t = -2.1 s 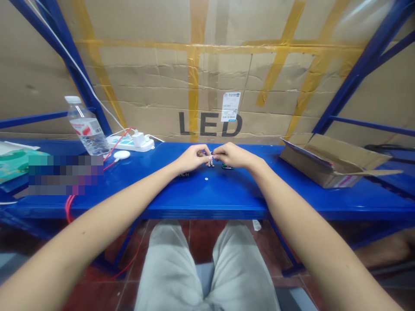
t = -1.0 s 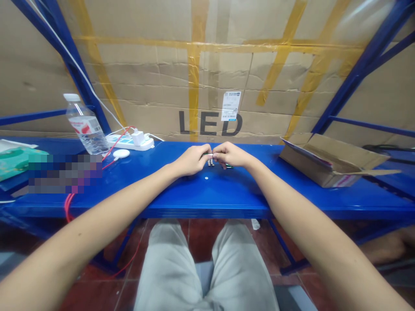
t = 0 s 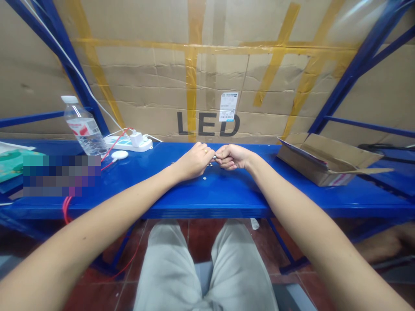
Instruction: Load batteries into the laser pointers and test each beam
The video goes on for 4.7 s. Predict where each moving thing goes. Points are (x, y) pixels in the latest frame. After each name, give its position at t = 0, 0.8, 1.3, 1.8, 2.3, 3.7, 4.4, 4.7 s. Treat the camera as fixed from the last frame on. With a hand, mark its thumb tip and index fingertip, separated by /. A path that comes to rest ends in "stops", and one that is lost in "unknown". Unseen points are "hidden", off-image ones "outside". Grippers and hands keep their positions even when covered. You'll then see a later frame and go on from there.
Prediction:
green laser pointer: hidden (212, 154) (200, 152) (193, 146) (195, 150) (205, 150) stops
left hand: (213, 159)/(210, 161) (212, 156)/(210, 156) (208, 151)/(205, 152) (201, 144)/(200, 145) (201, 149)/(202, 148) (206, 154)/(206, 146) (205, 152)/(203, 149) (200, 153)/(201, 149)
right hand: (217, 159)/(219, 160) (213, 152)/(221, 158) (218, 155)/(226, 156) (225, 170)/(224, 169) (212, 149)/(215, 149) (208, 155)/(203, 155) (209, 152)/(203, 150) (216, 155)/(208, 152)

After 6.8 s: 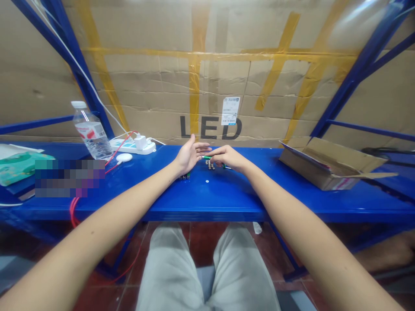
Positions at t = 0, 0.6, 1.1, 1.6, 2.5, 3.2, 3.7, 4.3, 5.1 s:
green laser pointer: (208, 158) (208, 158) (208, 159) (208, 159) (212, 156) (209, 156) (207, 147) (206, 152) (208, 153)
left hand: (194, 131)/(210, 146) (195, 132)/(212, 147) (196, 132)/(212, 147) (196, 132)/(212, 147) (190, 130)/(208, 142) (207, 155)/(206, 154) (200, 147)/(201, 147) (200, 151)/(202, 152) (198, 151)/(206, 153)
right hand: (212, 161)/(203, 158) (212, 162)/(204, 158) (213, 162)/(204, 159) (212, 161)/(205, 158) (213, 158)/(206, 155) (215, 159)/(207, 148) (216, 148)/(213, 146) (215, 152)/(213, 152) (219, 153)/(211, 154)

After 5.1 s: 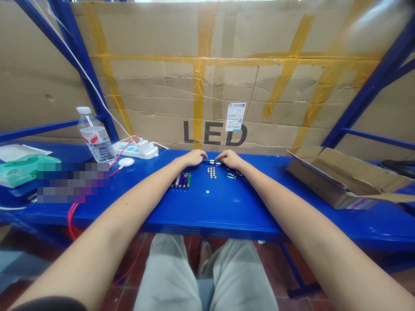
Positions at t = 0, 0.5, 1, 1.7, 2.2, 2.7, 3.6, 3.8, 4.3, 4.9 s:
left hand: (200, 158)/(208, 159) (207, 164)/(208, 159) (192, 162)/(195, 163) (190, 176)/(194, 174) (200, 172)/(204, 169) (176, 170)/(176, 169) (170, 175)/(178, 175) (168, 174)/(176, 174) (171, 165)/(171, 165) (191, 171)/(198, 173)
right hand: (223, 160)/(214, 160) (225, 160)/(214, 157) (221, 158)/(213, 157) (231, 157)/(223, 159) (236, 154)/(229, 157) (227, 161)/(221, 164) (219, 167)/(212, 171) stops

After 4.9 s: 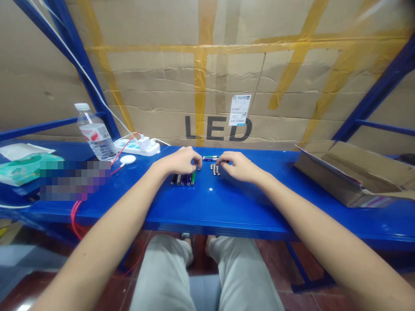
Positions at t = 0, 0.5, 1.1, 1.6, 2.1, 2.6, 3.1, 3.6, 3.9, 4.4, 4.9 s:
green laser pointer: (193, 177) (198, 180) (218, 162) (229, 149) (228, 150) (225, 153) (222, 156) (222, 156) (223, 155) (223, 158) (222, 159)
silver button battery: hidden hidden hidden hidden (207, 176) (207, 176) (207, 176) (207, 176) (207, 176) (209, 175) (210, 168)
left hand: (193, 168)/(200, 170) (200, 174)/(204, 176) (219, 157)/(213, 155) (204, 168)/(216, 170) (193, 163)/(208, 167) (201, 167)/(203, 168) (201, 171)/(202, 172) (201, 173)/(202, 173) (200, 174)/(200, 174) (212, 176)/(205, 176) (211, 170)/(212, 171)
right hand: (223, 163)/(216, 167) (224, 163)/(216, 167) (216, 166)/(215, 167) (229, 154)/(227, 155) (226, 156)/(225, 155) (220, 159)/(222, 156) (221, 161)/(223, 162) (221, 162)/(221, 161) (222, 161)/(221, 160) (227, 162)/(221, 161) (227, 163)/(220, 161)

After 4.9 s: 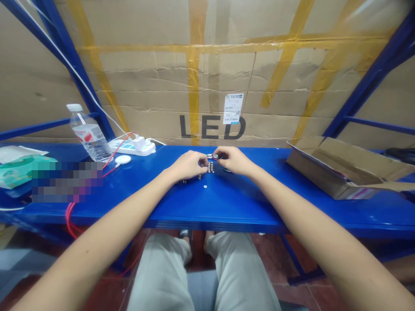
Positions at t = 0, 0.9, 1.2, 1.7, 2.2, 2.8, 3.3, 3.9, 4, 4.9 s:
green laser pointer: (216, 156) (217, 156) (216, 157) (216, 157) (216, 181) (216, 174) stops
silver button battery: (204, 166) (214, 158) hidden hidden hidden hidden hidden hidden hidden hidden
silver button battery: (200, 176) (200, 176) (200, 176) (200, 176) (199, 175) (209, 162) (214, 172) hidden hidden hidden
silver button battery: (200, 179) (200, 179) (200, 179) (200, 179) (200, 179) (200, 179) (200, 179) (200, 179) (200, 179) (215, 170)
left hand: (206, 168)/(207, 169) (214, 157)/(217, 160) (208, 155)/(213, 155) (199, 172)/(205, 176) (199, 176)/(199, 176) (207, 162)/(209, 164) (215, 171)/(216, 172) (200, 175)/(205, 177) (198, 178)/(204, 181) (214, 171)/(216, 171)
right hand: (221, 160)/(214, 159) (215, 161)/(214, 160) (217, 160)/(213, 158) (216, 162)/(213, 159) (217, 188)/(212, 184) (217, 182)/(214, 179) (216, 182)/(214, 177) stops

